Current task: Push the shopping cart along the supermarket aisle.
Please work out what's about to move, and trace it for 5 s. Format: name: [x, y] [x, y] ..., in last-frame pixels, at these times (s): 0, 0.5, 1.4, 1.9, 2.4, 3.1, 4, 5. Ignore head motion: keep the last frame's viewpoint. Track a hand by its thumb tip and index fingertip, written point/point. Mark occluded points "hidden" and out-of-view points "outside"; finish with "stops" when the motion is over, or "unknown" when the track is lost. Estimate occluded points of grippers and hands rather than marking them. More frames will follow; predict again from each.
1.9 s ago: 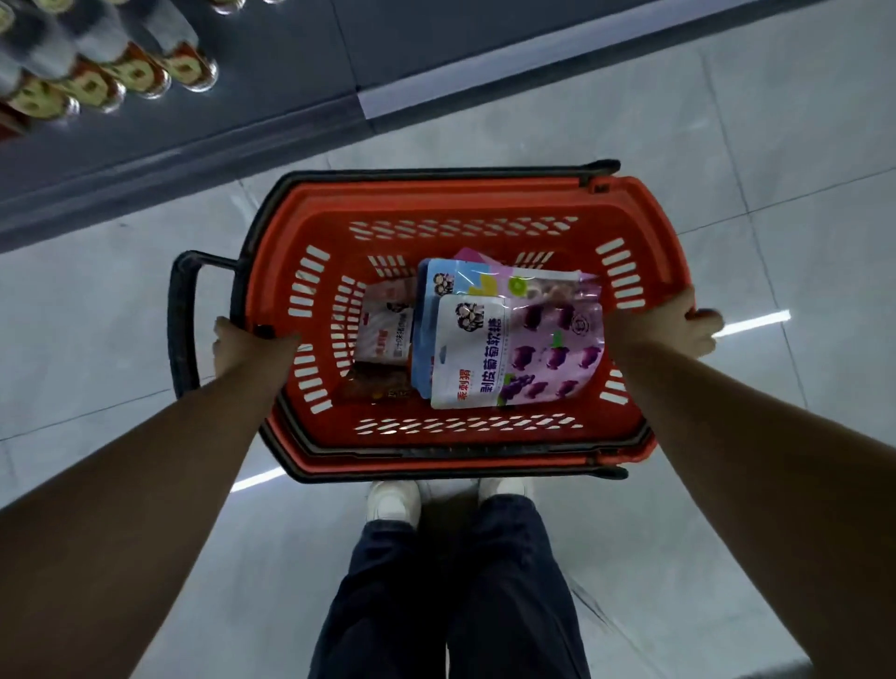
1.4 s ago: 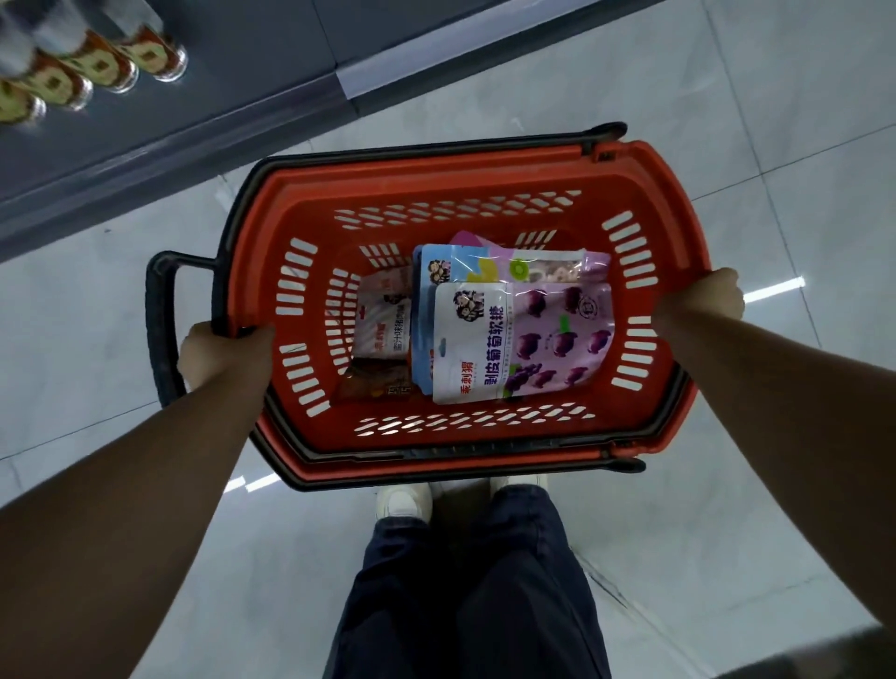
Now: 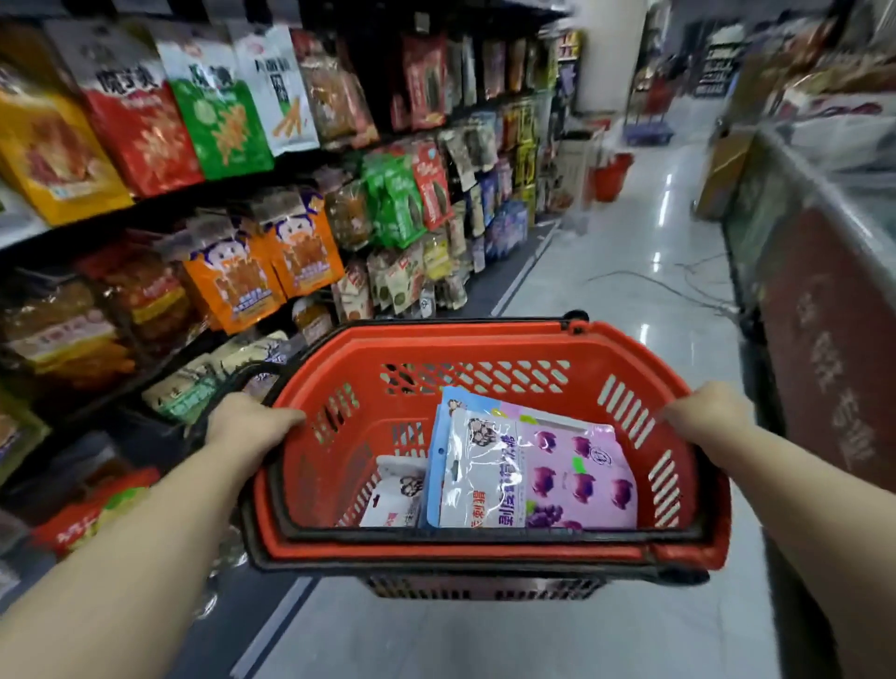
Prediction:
red shopping basket: [484, 455] [650, 327] [673, 185] [687, 173] [683, 154] [671, 135] [622, 153] [599, 159]
left hand: [311, 414]/[281, 434] [515, 274]/[484, 284] [595, 154]/[574, 161] [621, 148]/[601, 153] [626, 134]/[609, 140] [626, 124]/[613, 131] [605, 150]/[609, 154] [595, 156]/[598, 158]
right hand: [662, 418]/[678, 421] [825, 298]/[846, 303] [787, 166]/[802, 169] [767, 150]/[778, 154] [745, 132]/[752, 134] [718, 114]/[725, 116] [636, 133]/[641, 133] [602, 141]/[603, 143]

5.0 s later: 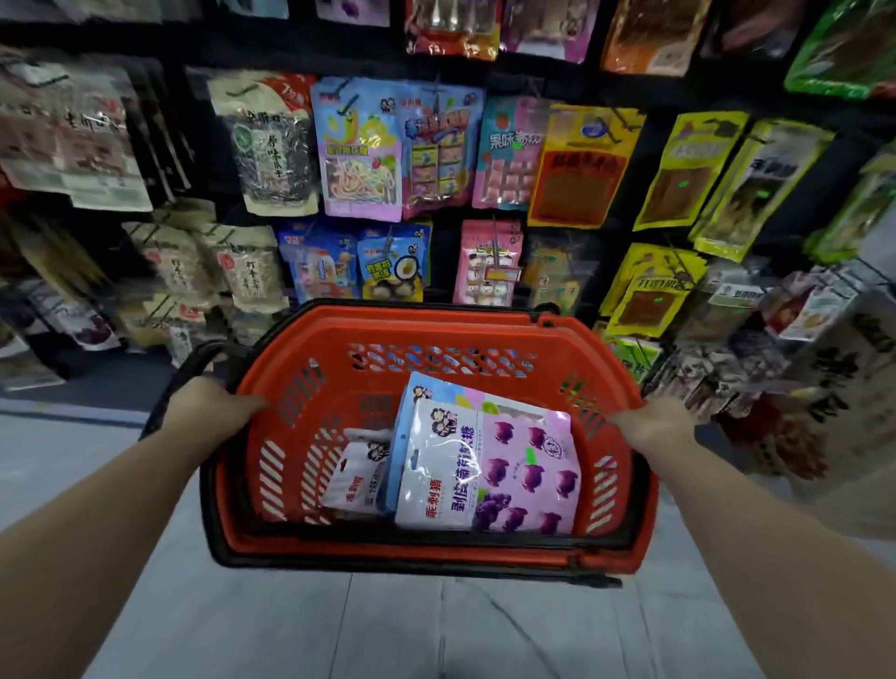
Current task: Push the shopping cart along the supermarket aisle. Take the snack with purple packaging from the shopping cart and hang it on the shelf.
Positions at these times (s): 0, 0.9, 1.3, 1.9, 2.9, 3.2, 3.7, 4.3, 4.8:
red shopping basket: [437, 437] [464, 501] [461, 511] [462, 511] [459, 522] stops
purple grape gummy pouch: [489, 472] [489, 472] [489, 472] [489, 472] [491, 576] [485, 564] [477, 540] [456, 494] [460, 365]
left hand: [275, 401]/[245, 417] [367, 486]/[357, 488] [381, 499]/[375, 493] [384, 499]/[372, 495] [435, 563]/[430, 558] [442, 561]/[435, 559] [458, 522]/[455, 521] [443, 467]/[442, 471] [434, 333]/[431, 339]
right hand: [596, 410]/[619, 426] [561, 497]/[577, 507] [543, 510]/[556, 518] [537, 514]/[554, 516] [498, 513]/[482, 502] [507, 510]/[486, 499] [500, 503]/[499, 501] [490, 466]/[491, 473] [502, 340]/[511, 351]

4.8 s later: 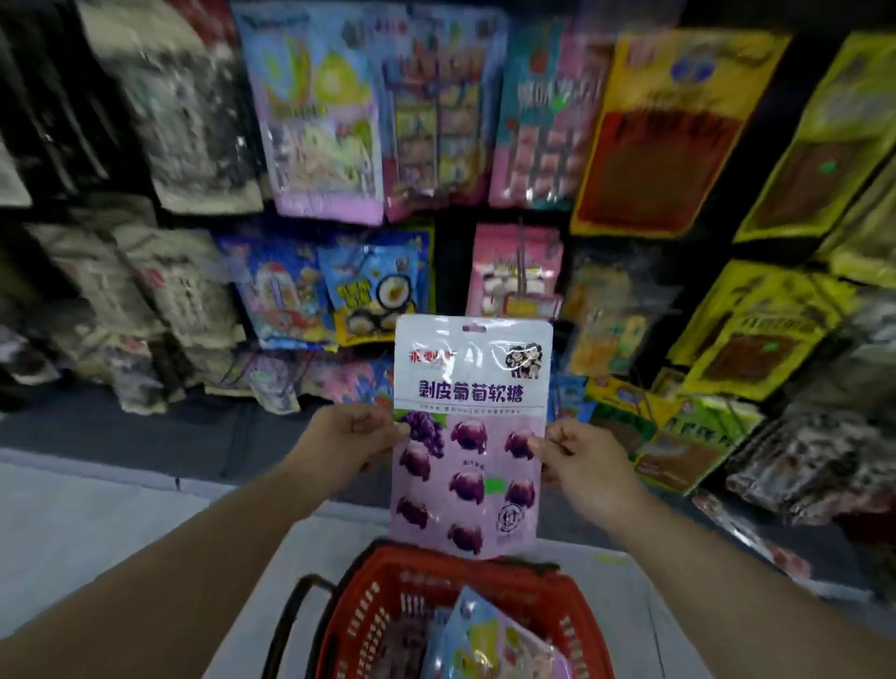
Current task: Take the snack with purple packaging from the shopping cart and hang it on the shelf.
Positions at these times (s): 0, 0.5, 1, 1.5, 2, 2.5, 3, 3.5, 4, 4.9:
purple grape gummy pouch: [469, 437] outside hidden hidden outside outside outside outside outside outside
left hand: [406, 429]/[398, 441] outside unknown
right hand: [527, 443]/[543, 466] outside unknown

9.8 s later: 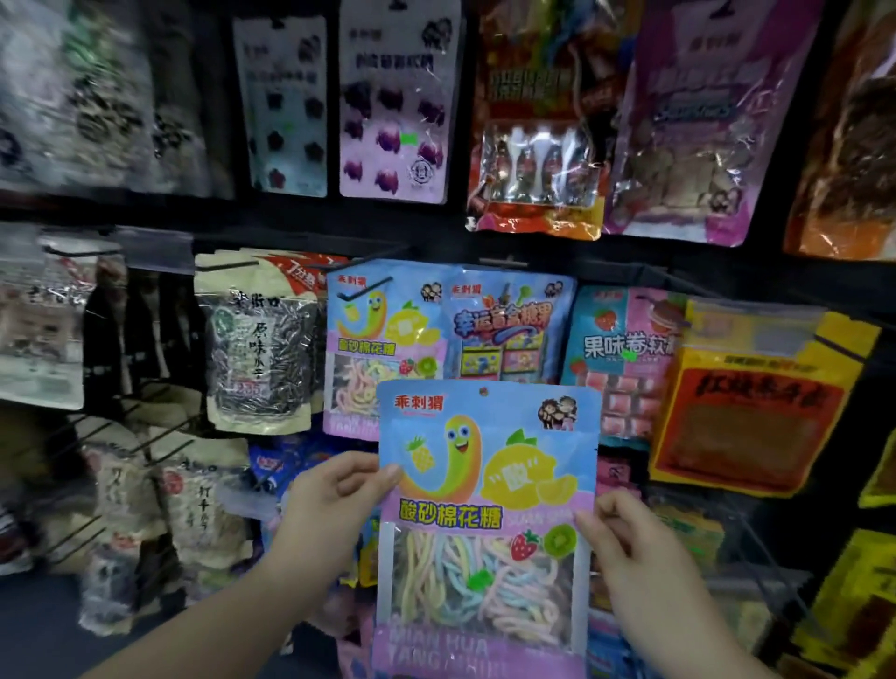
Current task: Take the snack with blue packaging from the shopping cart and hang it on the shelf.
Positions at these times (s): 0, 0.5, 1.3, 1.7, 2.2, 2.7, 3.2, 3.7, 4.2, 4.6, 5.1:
blue and pink marshmallow bag: [484, 532] [274, 428] [269, 396] [295, 393] [323, 379] [367, 358] [368, 277] stops
left hand: [397, 468]/[398, 474] [253, 396]/[255, 397] [247, 371]/[255, 370] [270, 358]/[274, 362] [303, 346]/[303, 353] [340, 323]/[340, 336] [308, 521]/[299, 509] outside outside outside outside
right hand: [570, 511]/[588, 544] [403, 425]/[414, 445] [393, 380]/[412, 403] [411, 362]/[428, 391] [428, 353]/[439, 377] [445, 329]/[451, 346] [453, 531]/[457, 512] outside outside outside outside

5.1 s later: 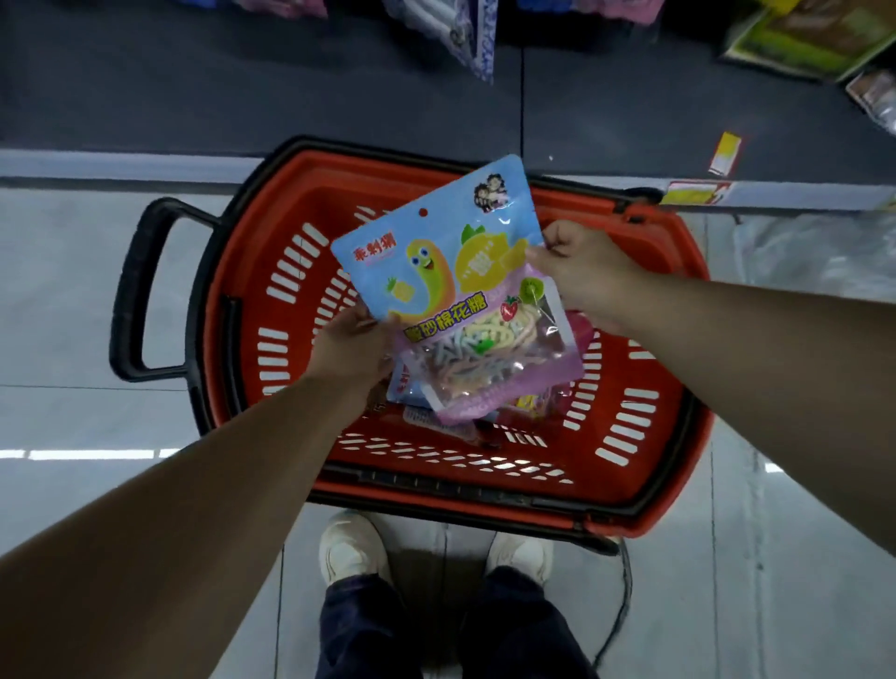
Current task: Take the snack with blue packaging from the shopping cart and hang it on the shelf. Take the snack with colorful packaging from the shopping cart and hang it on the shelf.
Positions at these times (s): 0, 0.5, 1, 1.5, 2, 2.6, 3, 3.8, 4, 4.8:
blue and pink marshmallow bag: [462, 297] outside hidden hidden hidden hidden hidden hidden hidden hidden
colorful candy box pack: [525, 399] [525, 399] [525, 399] [525, 399] [525, 399] [525, 399] [525, 399] [525, 399] [525, 399] [478, 344]
left hand: [400, 321]/[398, 319] outside unknown
right hand: [522, 245]/[529, 256] outside/[557, 56] unknown

